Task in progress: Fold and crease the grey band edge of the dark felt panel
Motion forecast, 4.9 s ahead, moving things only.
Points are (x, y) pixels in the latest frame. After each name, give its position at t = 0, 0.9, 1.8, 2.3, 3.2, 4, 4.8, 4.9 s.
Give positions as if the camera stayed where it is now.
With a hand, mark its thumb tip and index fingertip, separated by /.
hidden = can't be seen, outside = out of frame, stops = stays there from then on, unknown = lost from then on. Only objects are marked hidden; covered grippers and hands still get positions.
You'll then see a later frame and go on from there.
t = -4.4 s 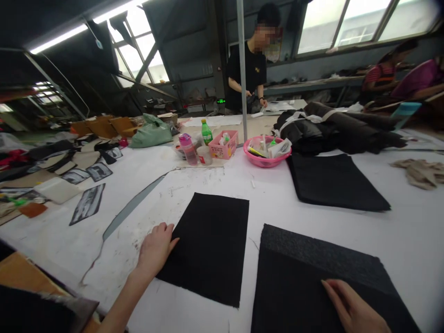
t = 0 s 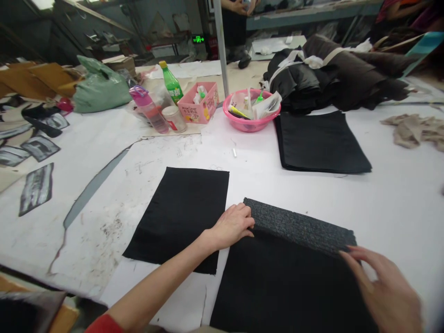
dark felt panel with grey band edge: (291, 289) (289, 278) (293, 274) (294, 272) (295, 272) (297, 275) (298, 281) (298, 280)
left hand: (254, 237)/(250, 229) (246, 224)/(243, 225) (241, 225)/(244, 225) (241, 225)/(244, 225) (241, 226)/(244, 225) (237, 225)/(241, 221) (241, 235)/(251, 225) (242, 235)/(252, 225)
right hand: (325, 256)/(327, 249) (262, 231)/(254, 226) (264, 231)/(252, 225) (265, 231)/(251, 225) (264, 232)/(250, 224) (263, 231)/(250, 224) (270, 235)/(259, 228) (270, 235)/(259, 228)

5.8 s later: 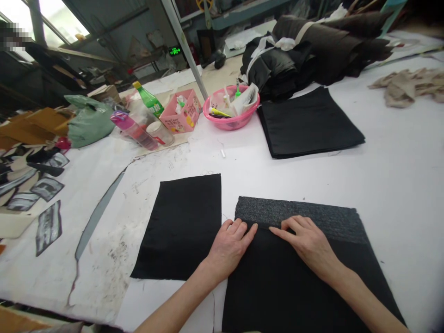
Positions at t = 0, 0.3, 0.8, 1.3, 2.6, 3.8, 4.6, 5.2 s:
dark felt panel with grey band edge: (304, 277) (304, 279) (306, 284) (308, 284) (312, 293) (314, 294) stops
left hand: (246, 237)/(257, 225) (251, 237)/(261, 226) (260, 239)/(270, 228) (265, 238)/(276, 228) (290, 245)/(305, 234) (315, 253)/(331, 241) (322, 252)/(343, 243) (336, 256)/(357, 246)
right hand: (283, 233)/(271, 229) (286, 234)/(274, 229) (294, 235)/(281, 230) (302, 236)/(288, 233) (337, 245)/(319, 239) (361, 249)/(341, 242) (378, 253)/(357, 245) (383, 256)/(361, 247)

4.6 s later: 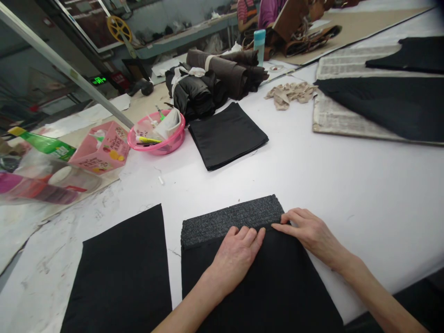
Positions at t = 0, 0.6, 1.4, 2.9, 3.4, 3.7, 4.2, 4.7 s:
dark felt panel with grey band edge: (251, 289) (251, 288) (247, 286) (246, 284) (247, 283) (245, 283) (246, 284) (243, 292)
left hand: (253, 245)/(265, 229) (263, 244)/(274, 227) (269, 242)/(279, 225) (277, 240)/(286, 225) (279, 240)/(287, 224) (280, 245)/(287, 226) (258, 247)/(262, 232) (189, 268)/(198, 253)
right hand: (286, 227)/(273, 227) (288, 227)/(276, 227) (301, 225)/(290, 219) (301, 227)/(289, 221) (300, 229)/(288, 224) (304, 228)/(292, 222) (302, 234)/(284, 223) (302, 228)/(291, 220)

